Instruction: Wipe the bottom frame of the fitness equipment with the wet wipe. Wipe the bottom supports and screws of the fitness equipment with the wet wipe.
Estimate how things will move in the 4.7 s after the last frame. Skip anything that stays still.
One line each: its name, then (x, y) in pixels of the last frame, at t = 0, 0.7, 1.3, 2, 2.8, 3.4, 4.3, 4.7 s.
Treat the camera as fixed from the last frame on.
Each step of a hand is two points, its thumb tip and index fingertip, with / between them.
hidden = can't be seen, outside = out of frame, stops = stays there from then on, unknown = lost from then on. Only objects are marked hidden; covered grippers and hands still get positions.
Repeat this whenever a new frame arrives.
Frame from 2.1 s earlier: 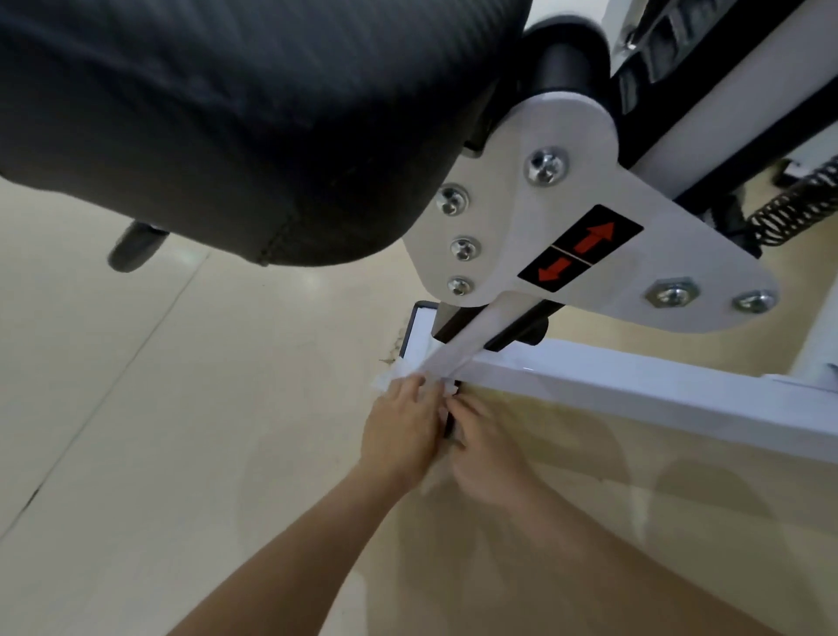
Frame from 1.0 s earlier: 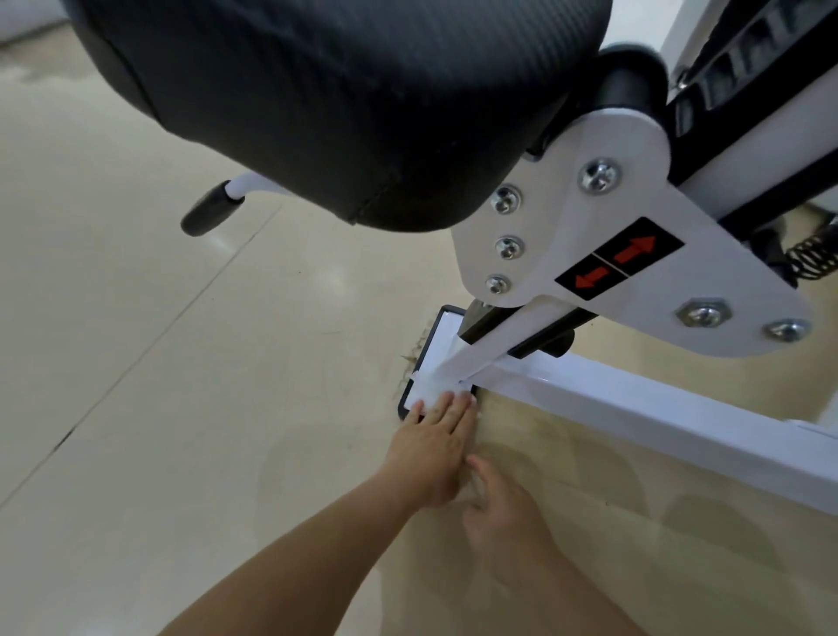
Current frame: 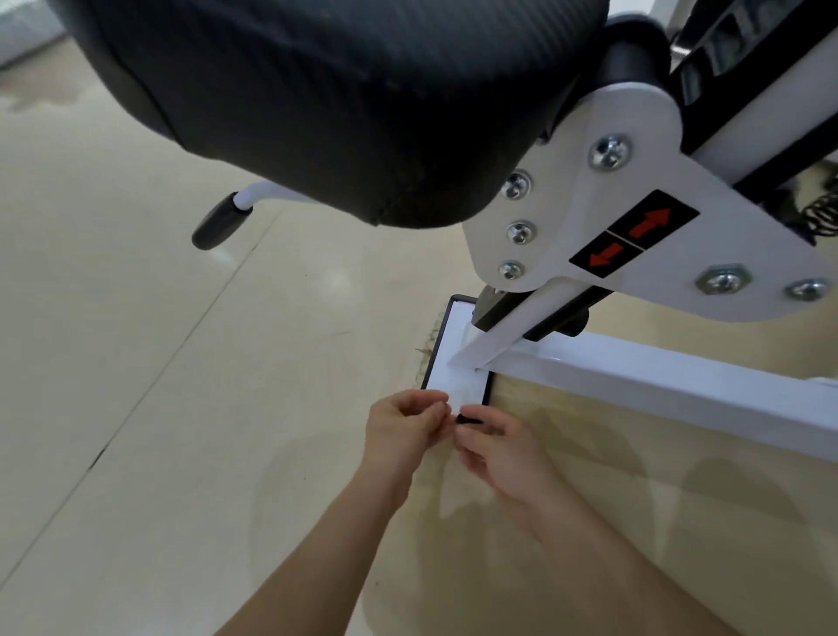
white wet wipe: (449, 410) (449, 445) (463, 462) (481, 396) (465, 408) (95, 589) outside outside
left hand: (439, 410)/(443, 399) (450, 442)/(466, 452) (488, 453)/(481, 463) (431, 387)/(444, 385) (435, 423)/(439, 434) (63, 587)/(111, 573) outside outside
right hand: (458, 435)/(459, 411) (463, 434)/(454, 434) (472, 453)/(457, 453) (542, 450)/(541, 418) (525, 508)/(517, 458) (113, 526)/(84, 522) outside (10, 184)/(6, 192)

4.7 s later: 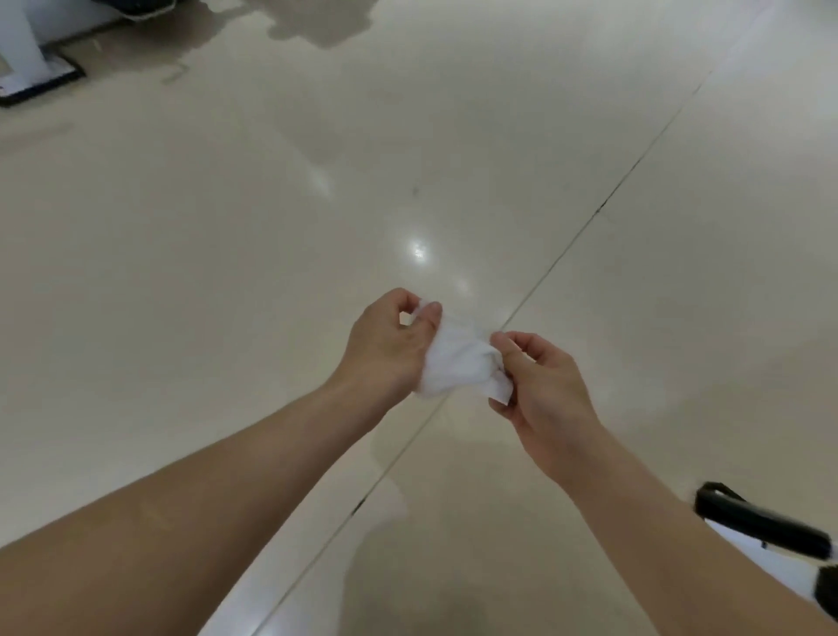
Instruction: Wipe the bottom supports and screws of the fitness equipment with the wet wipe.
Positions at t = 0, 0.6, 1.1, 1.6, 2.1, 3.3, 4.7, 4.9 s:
white wet wipe: (461, 359) (548, 187) (708, 196) (795, 215) (766, 334) (725, 500) (775, 516) (732, 520)
left hand: (434, 294)/(433, 313) (537, 170)/(529, 183) (729, 174)/(725, 182) (819, 216)/(818, 223) (813, 358)/(803, 357) (746, 508)/(767, 543) (790, 454)/(784, 491) (734, 476)/(754, 523)
right hand: (495, 335)/(488, 341) (568, 140)/(567, 145) (747, 207)/(753, 200) (809, 235)/(819, 221) (750, 346)/(746, 333) (724, 402)/(749, 429) (761, 459)/(755, 520) (713, 479)/(737, 526)

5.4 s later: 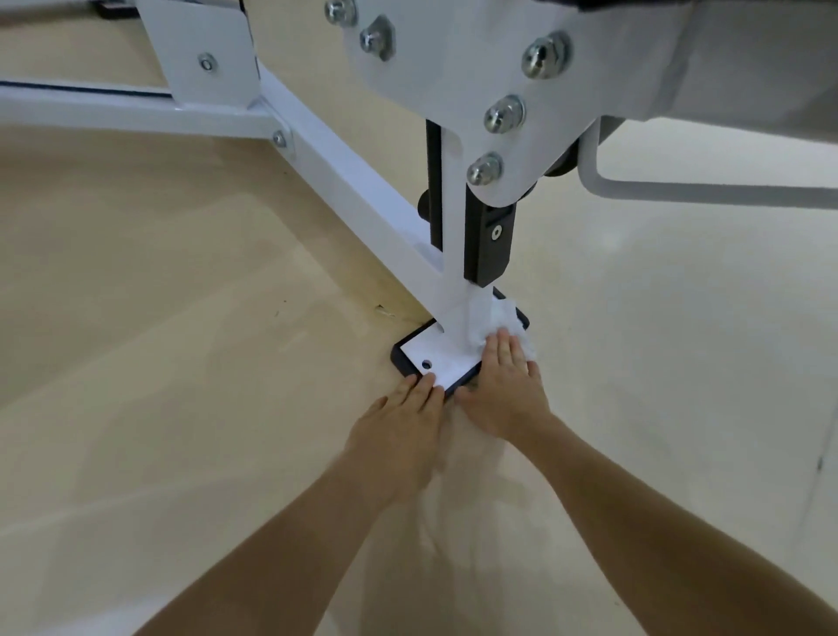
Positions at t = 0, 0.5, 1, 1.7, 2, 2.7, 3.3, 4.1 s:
white wet wipe: (505, 328) (419, 329) (449, 381) (580, 543) (626, 551) (692, 516) (739, 548) outside
left hand: (431, 433)/(442, 369) (406, 442)/(409, 370) (426, 445)/(416, 383) (572, 430)/(530, 447) (606, 472)/(567, 486) (711, 374)/(664, 415) (797, 496)/(729, 416) outside
right hand: (454, 380)/(494, 331) (413, 378)/(420, 324) (448, 401)/(429, 396) (592, 450)/(593, 489) (684, 447)/(654, 459) (752, 426)/(688, 452) (760, 482)/(759, 443) outside

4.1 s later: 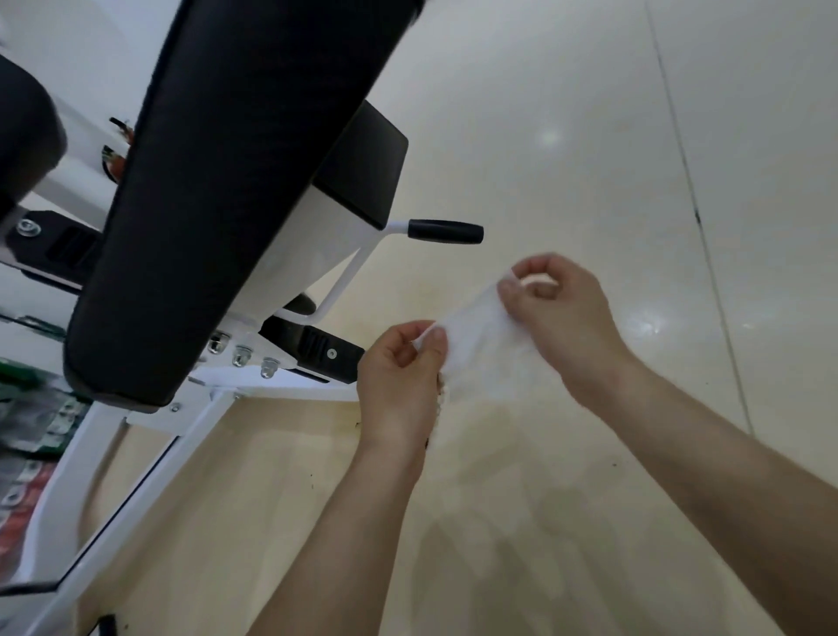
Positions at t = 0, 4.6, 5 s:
right hand: (502, 270)/(508, 268) (271, 430)/(263, 366) (272, 425)/(258, 356)

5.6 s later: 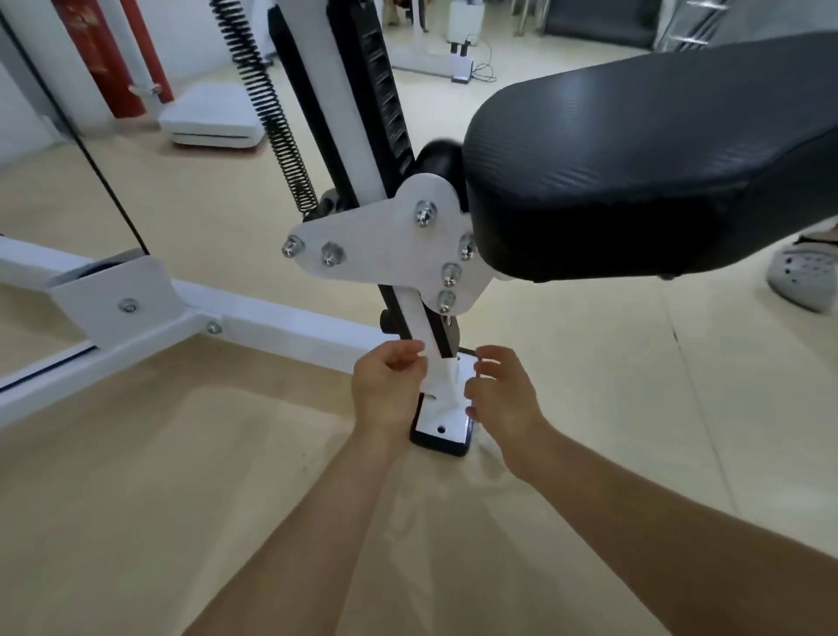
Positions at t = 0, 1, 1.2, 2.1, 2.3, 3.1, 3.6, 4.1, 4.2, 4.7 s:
white wet wipe: (443, 380) (476, 476) (423, 430) (429, 264) (432, 253) (396, 247) (382, 272) (368, 278) (365, 280) (351, 287)
left hand: (419, 367)/(428, 350) (469, 455)/(482, 429) (417, 403)/(403, 376) (432, 261)/(435, 258) (424, 251)/(433, 243) (379, 249)/(388, 241) (360, 291)/(372, 281) (321, 263)/(324, 246) (313, 258)/(319, 238) (340, 267)/(327, 259)
right hand: (472, 394)/(472, 358) (483, 447)/(471, 454) (439, 415)/(434, 422) (433, 321)/(419, 299) (424, 324)/(416, 276) (383, 312)/(385, 241) (376, 331)/(375, 272) (335, 310)/(329, 258) (343, 305)/(336, 254) (346, 304)/(345, 266)

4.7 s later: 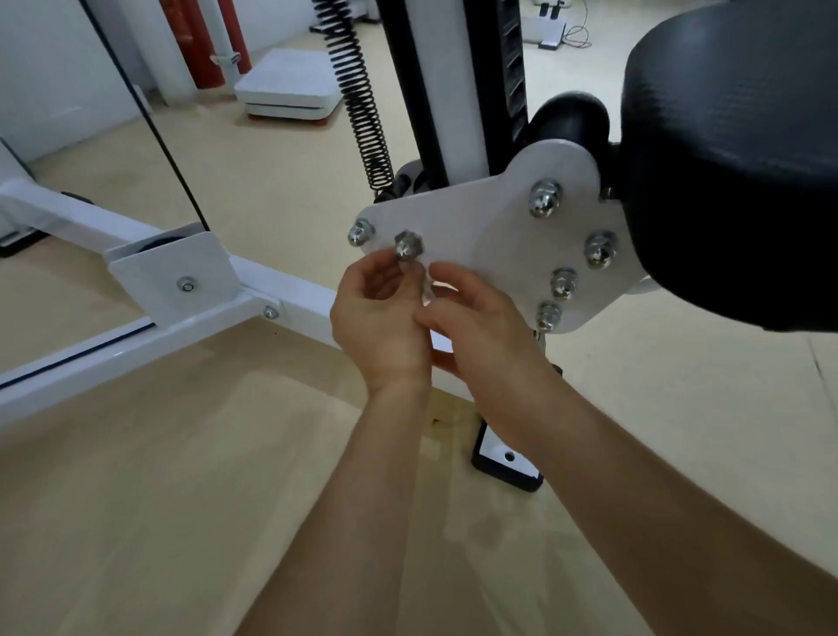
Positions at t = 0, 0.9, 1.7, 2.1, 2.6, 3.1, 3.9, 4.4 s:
white wet wipe: (427, 288) (557, 253) (534, 336) (561, 330) (553, 340) (482, 378) (493, 329) (489, 342)
left hand: (415, 263)/(401, 252) (533, 255)/(548, 237) (530, 339)/(538, 318) (553, 346)/(529, 310) (559, 352)/(539, 330) (427, 332)/(429, 342) (478, 308)/(459, 329) (489, 347)/(508, 316)
right hand: (422, 313)/(422, 263) (530, 357)/(542, 257) (533, 368)/(521, 339) (572, 336)/(589, 327) (555, 352)/(564, 328) (581, 419)/(555, 384) (517, 361)/(512, 347) (496, 332)/(488, 325)

